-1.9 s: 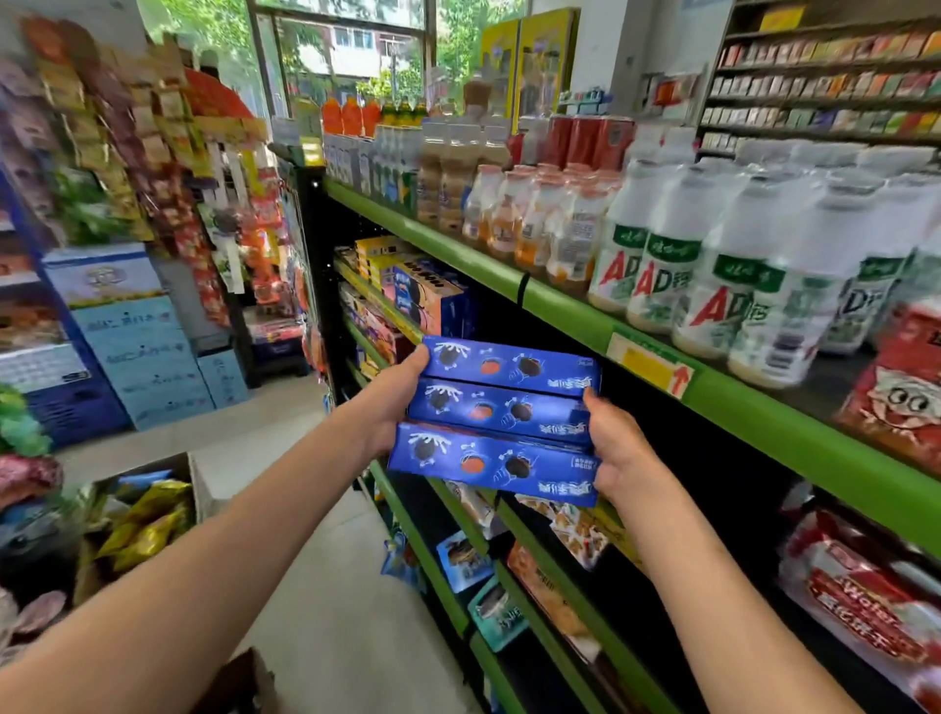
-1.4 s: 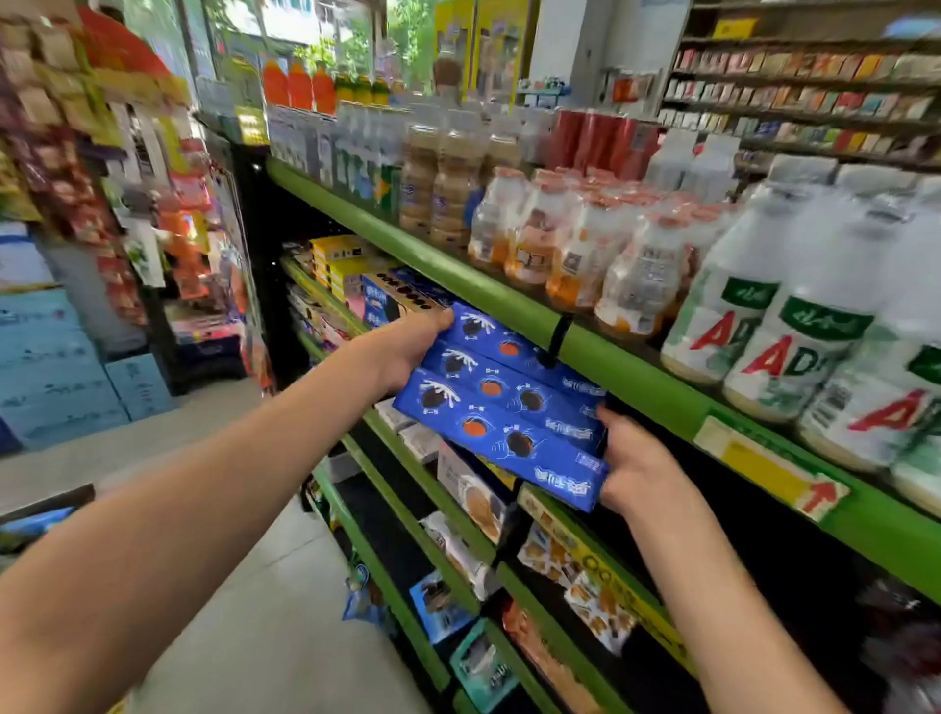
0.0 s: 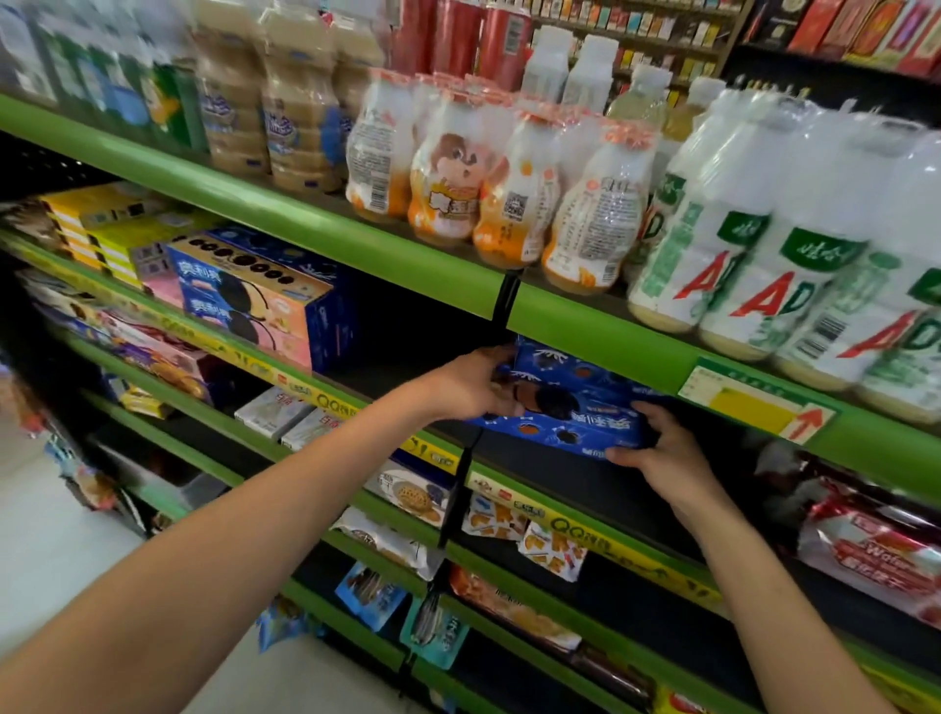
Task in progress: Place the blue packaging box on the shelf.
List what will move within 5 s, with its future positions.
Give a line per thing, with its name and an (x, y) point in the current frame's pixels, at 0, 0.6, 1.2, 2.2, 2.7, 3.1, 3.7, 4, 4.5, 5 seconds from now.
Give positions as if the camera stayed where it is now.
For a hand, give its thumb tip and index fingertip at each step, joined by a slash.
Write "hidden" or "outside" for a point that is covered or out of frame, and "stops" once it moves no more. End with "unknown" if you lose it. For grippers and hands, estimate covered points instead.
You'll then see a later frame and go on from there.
blue chocolate Oreo box: (559, 414) (494, 417) (450, 412) (475, 408) stops
left hand: (519, 410)/(512, 357) (494, 452)/(463, 419) (396, 377)/(399, 366) (413, 419)/(409, 360) (414, 418)/(413, 362) (413, 419)/(411, 363) (413, 420)/(411, 363) (414, 420)/(412, 363) (409, 407)/(404, 358) (396, 428)/(405, 374)
right hand: (600, 454)/(626, 401) (472, 418)/(478, 411) (497, 440)/(488, 386) (522, 462)/(538, 404) (522, 458)/(539, 402) (527, 446)/(538, 401) (538, 440)/(540, 398) (540, 435)/(543, 396) (540, 450)/(553, 400) (543, 471)/(547, 403)

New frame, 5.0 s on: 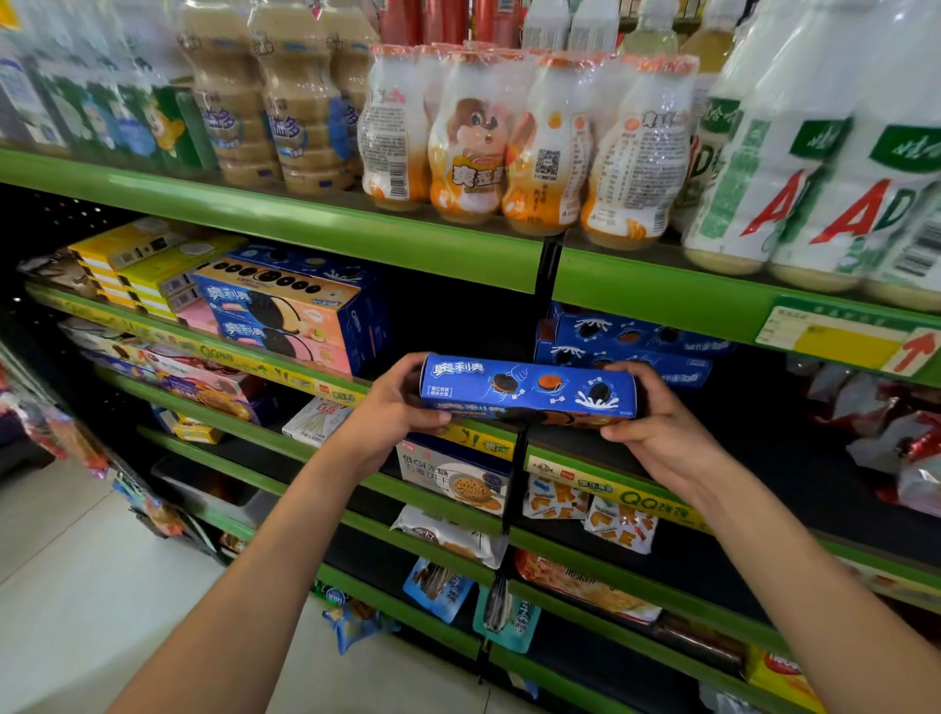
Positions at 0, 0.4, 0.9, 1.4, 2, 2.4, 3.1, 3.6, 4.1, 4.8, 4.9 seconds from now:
blue chocolate Oreo box: (528, 390) (527, 392) (501, 389) (439, 384) (443, 386) (441, 376) stops
blue chocolate Oreo box: (626, 362) (626, 362) (626, 362) (626, 362) (626, 362) (638, 357) (643, 404) (588, 434) (529, 498) (510, 420) (511, 422)
left hand: (446, 421)/(447, 365) (447, 423)/(448, 366) (410, 385)/(411, 351) (413, 391)/(428, 356) (445, 392)/(455, 360) (583, 329)/(575, 330) (535, 429)/(546, 371) (502, 463)/(506, 423) (488, 434)/(474, 403) (452, 467)/(414, 377) (456, 473)/(423, 382)
right hand: (604, 445)/(598, 374) (605, 448)/(598, 376) (566, 406)/(579, 364) (505, 409)/(510, 356) (570, 402)/(576, 364) (698, 361)/(714, 353) (715, 460)/(763, 435) (674, 396)/(696, 382) (513, 416)/(510, 404) (587, 390)/(580, 367) (585, 402)/(579, 379)

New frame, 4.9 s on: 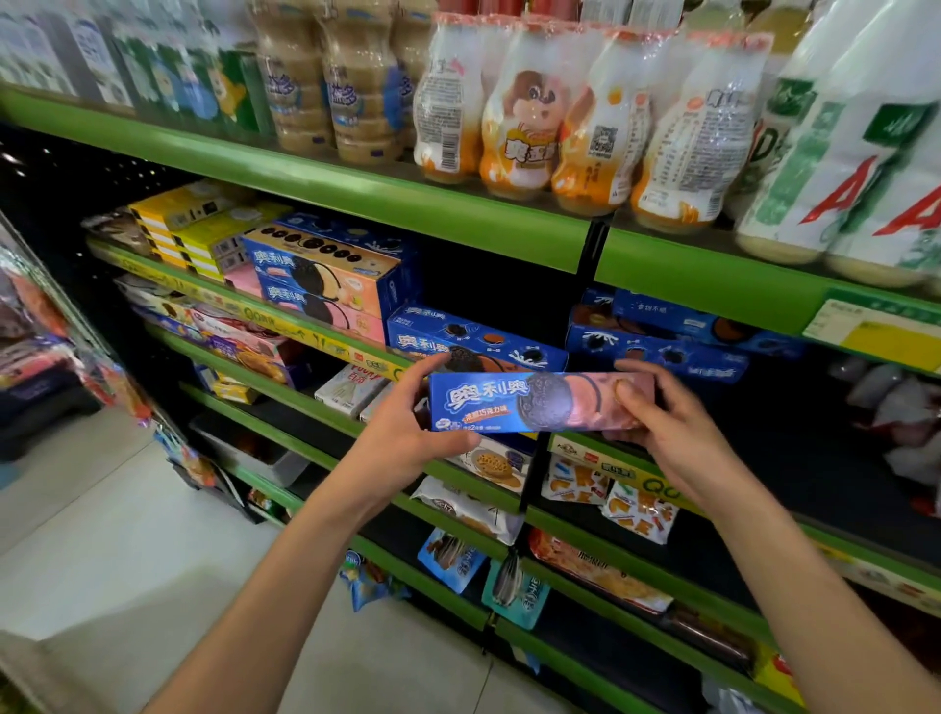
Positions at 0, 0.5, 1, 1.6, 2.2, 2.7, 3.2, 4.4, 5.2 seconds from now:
blue chocolate Oreo box: (541, 400) (542, 401) (532, 398) (535, 407) (534, 409) (535, 320) (530, 310) (491, 320) (491, 320)
blue chocolate Oreo box: (706, 325) (706, 325) (706, 325) (706, 325) (706, 325) (706, 325) (706, 325) (706, 325) (728, 330)
left hand: (485, 443)/(457, 355) (475, 441)/(457, 358) (455, 410)/(442, 360) (451, 444)/(447, 377) (428, 399)/(430, 356) (385, 348)/(393, 325) (400, 383)/(416, 369) (515, 343)/(520, 319) (653, 344)/(632, 327)
right hand: (616, 387)/(611, 364) (643, 396)/(617, 359) (639, 396)/(621, 355) (625, 463)/(609, 390) (627, 420)/(610, 377) (616, 370)/(624, 322) (575, 336)/(591, 297) (627, 380)/(621, 362) (769, 352)/(782, 332)

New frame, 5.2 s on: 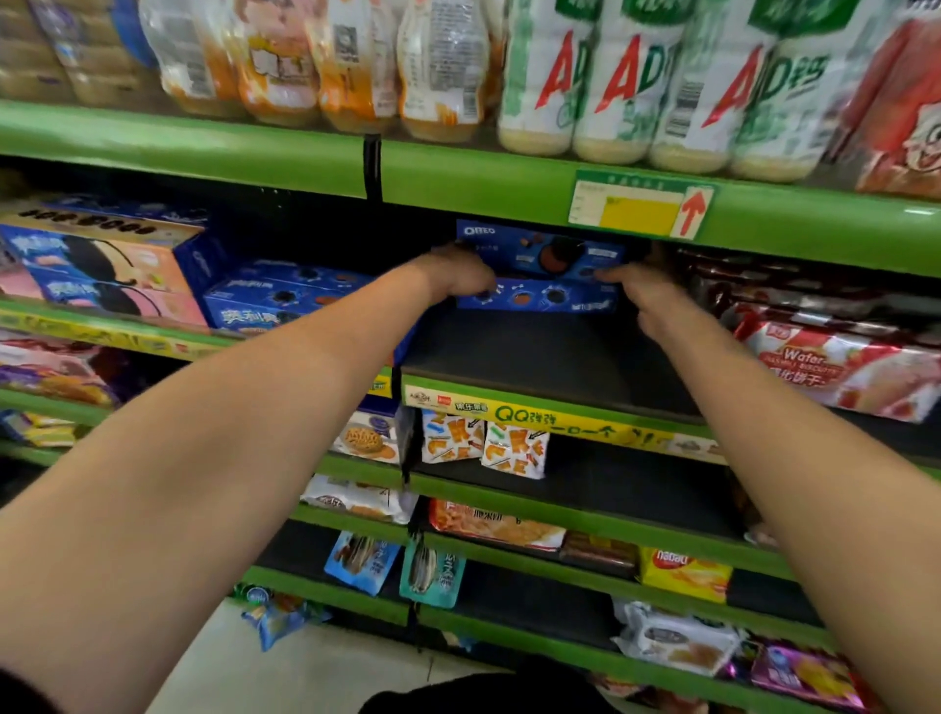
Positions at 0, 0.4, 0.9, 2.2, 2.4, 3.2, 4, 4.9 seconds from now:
blue chocolate Oreo box: (540, 252) (553, 252) (535, 307) (450, 436) (379, 402) (274, 249) (373, 275) (409, 298)
left hand: (492, 286)/(476, 276) (493, 260)/(502, 242) (430, 293)/(429, 310) (436, 433)/(425, 403) (345, 402)/(362, 400) (265, 292)/(270, 261) (306, 334)/(315, 286) (306, 335)/(321, 284)
right hand: (591, 277)/(599, 258) (601, 278)/(613, 257) (639, 319)/(650, 306) (438, 423)/(427, 382) (446, 433)/(450, 376) (410, 296)/(451, 274) (473, 321)/(487, 293) (504, 327)/(496, 302)

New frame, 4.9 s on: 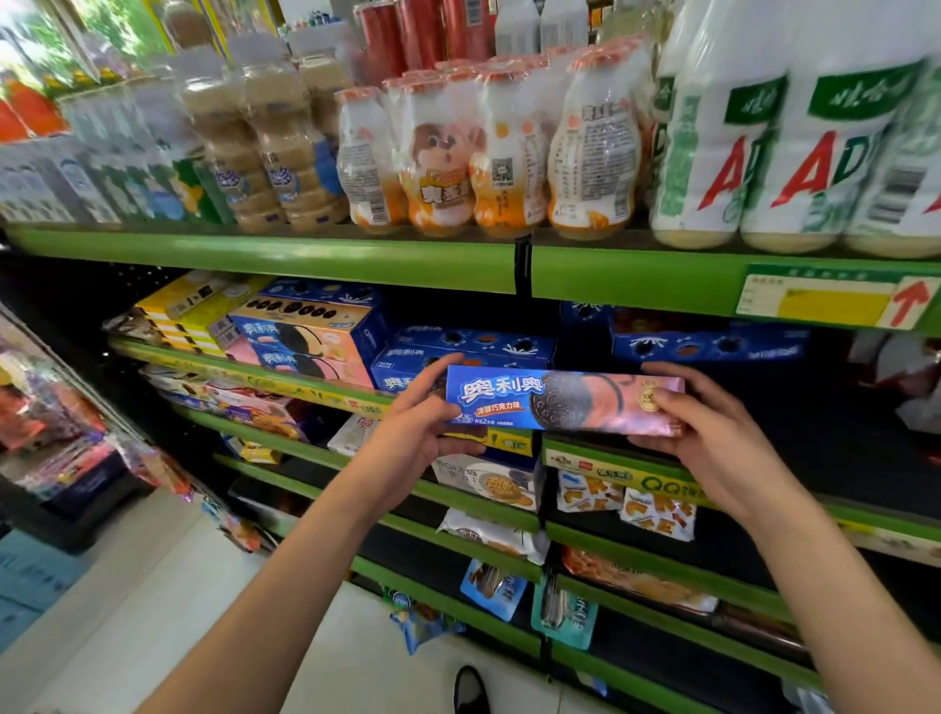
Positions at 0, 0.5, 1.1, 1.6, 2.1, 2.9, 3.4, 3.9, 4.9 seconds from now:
blue chocolate Oreo box: (565, 402) (564, 402) (563, 399) (567, 404) (563, 404) (538, 318) (484, 324) stops
left hand: (460, 412)/(470, 362) (460, 413)/(470, 363) (457, 408)/(465, 360) (459, 447)/(480, 379) (457, 437)/(472, 370) (487, 361)/(492, 337) (479, 367)/(490, 342) stops
right hand: (651, 396)/(642, 373) (668, 405)/(645, 365) (667, 403)/(645, 372) (666, 457)/(651, 375) (659, 450)/(649, 371) (587, 321)/(603, 297) (562, 345)/(546, 314) (556, 326)/(540, 316) (689, 371)/(689, 310)

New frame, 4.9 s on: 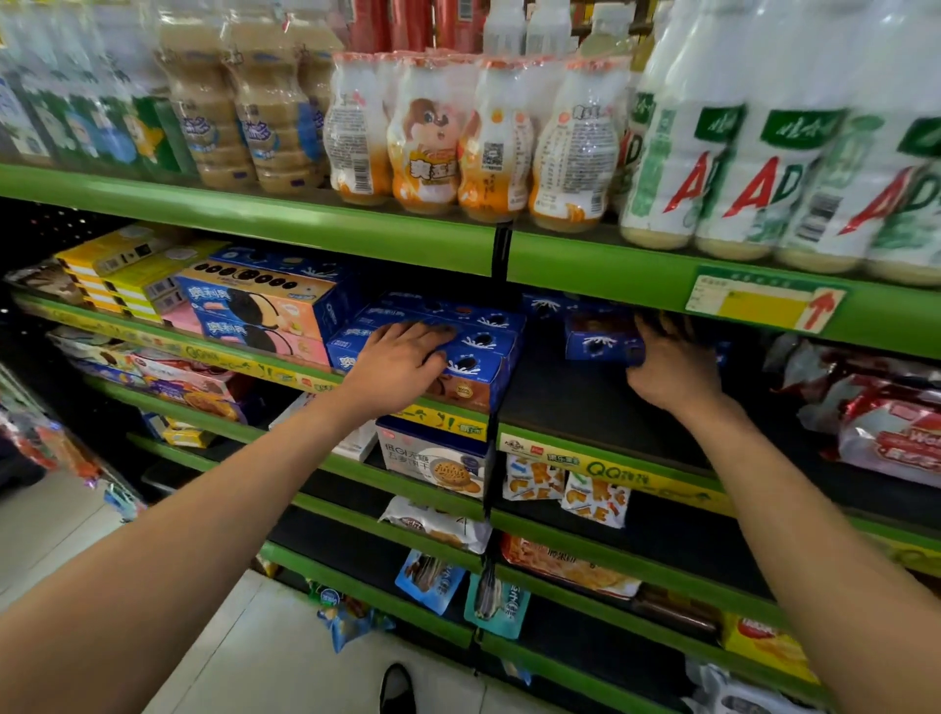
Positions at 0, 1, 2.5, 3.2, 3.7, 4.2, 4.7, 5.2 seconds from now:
blue chocolate Oreo box: (644, 342) (636, 390) (566, 412) (576, 412) (570, 409) (564, 403) stops
left hand: (439, 351)/(452, 328) (595, 417)/(584, 387) (470, 400)/(464, 391) (472, 391)/(469, 382) (465, 389)/(466, 383) (455, 376)/(456, 368) (449, 374)/(455, 361) (460, 384)/(458, 361)
right hand: (633, 371)/(637, 316) (619, 391)/(614, 382) (654, 407)/(645, 383) (661, 422)/(652, 390) (660, 418)/(648, 386) (668, 417)/(653, 382) (665, 412)/(646, 396) (671, 413)/(649, 392)

